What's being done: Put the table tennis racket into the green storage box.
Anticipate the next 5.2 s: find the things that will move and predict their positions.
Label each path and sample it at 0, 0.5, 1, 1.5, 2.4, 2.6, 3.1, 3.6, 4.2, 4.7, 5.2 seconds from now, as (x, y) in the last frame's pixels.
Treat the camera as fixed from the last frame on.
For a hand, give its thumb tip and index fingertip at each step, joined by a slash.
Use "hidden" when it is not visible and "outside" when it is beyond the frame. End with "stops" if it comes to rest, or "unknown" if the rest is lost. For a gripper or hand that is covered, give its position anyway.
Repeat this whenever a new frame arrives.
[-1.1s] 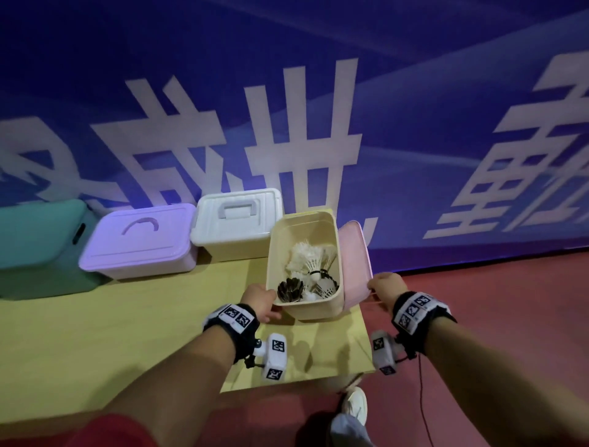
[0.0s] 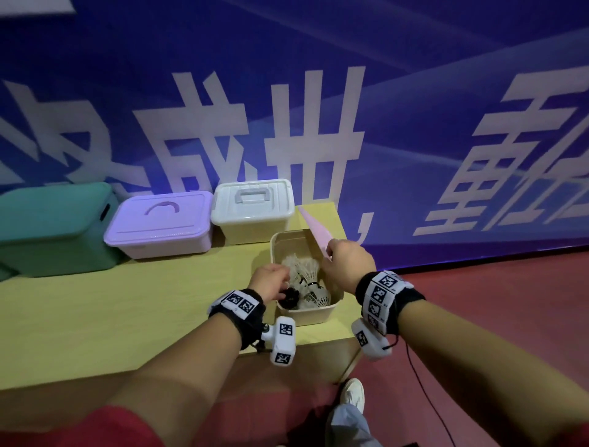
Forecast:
pink lid: (318, 232) (307, 257) (303, 273) (303, 267) (304, 266) (304, 266) (304, 267) stops
left hand: (288, 269)/(289, 271) (289, 283)/(292, 281) (276, 285)/(270, 279) (275, 283)/(270, 277) (275, 292)/(269, 269) (276, 294)/(270, 271) (275, 297)/(270, 273) (277, 285)/(270, 274) (274, 248)/(273, 246) (275, 248)/(275, 240) (275, 235)/(272, 235)
right hand: (328, 258)/(333, 257) (297, 279)/(305, 276) (337, 287)/(344, 290) (338, 280)/(339, 277) (339, 287)/(338, 271) (340, 288)/(339, 273) (341, 290)/(339, 274) (336, 283)/(338, 273) (326, 237)/(321, 225) (325, 236)/(318, 230) (322, 233)/(319, 231)

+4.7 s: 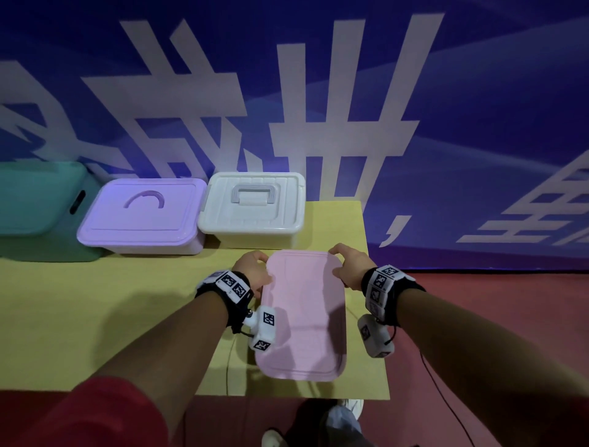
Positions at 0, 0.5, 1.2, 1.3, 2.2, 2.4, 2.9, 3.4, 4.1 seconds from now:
pink lid: (303, 312) (302, 313) (302, 314) (304, 320) (307, 333) (319, 320) (345, 255) (341, 217) (341, 213)
left hand: (269, 280)/(271, 267) (273, 259)/(269, 257) (275, 264)/(264, 272) (274, 275)/(265, 279) (269, 337)/(264, 337) (281, 323)/(277, 323) (310, 259)/(306, 261) (311, 221)/(297, 240) (311, 230)/(302, 243)
right hand: (338, 269)/(331, 256) (335, 262)/(331, 258) (336, 265)/(338, 261) (336, 278)/(338, 270) (339, 344)/(346, 340) (350, 332)/(360, 327) (372, 263)/(380, 262) (368, 223)/(375, 222) (368, 219)/(375, 217)

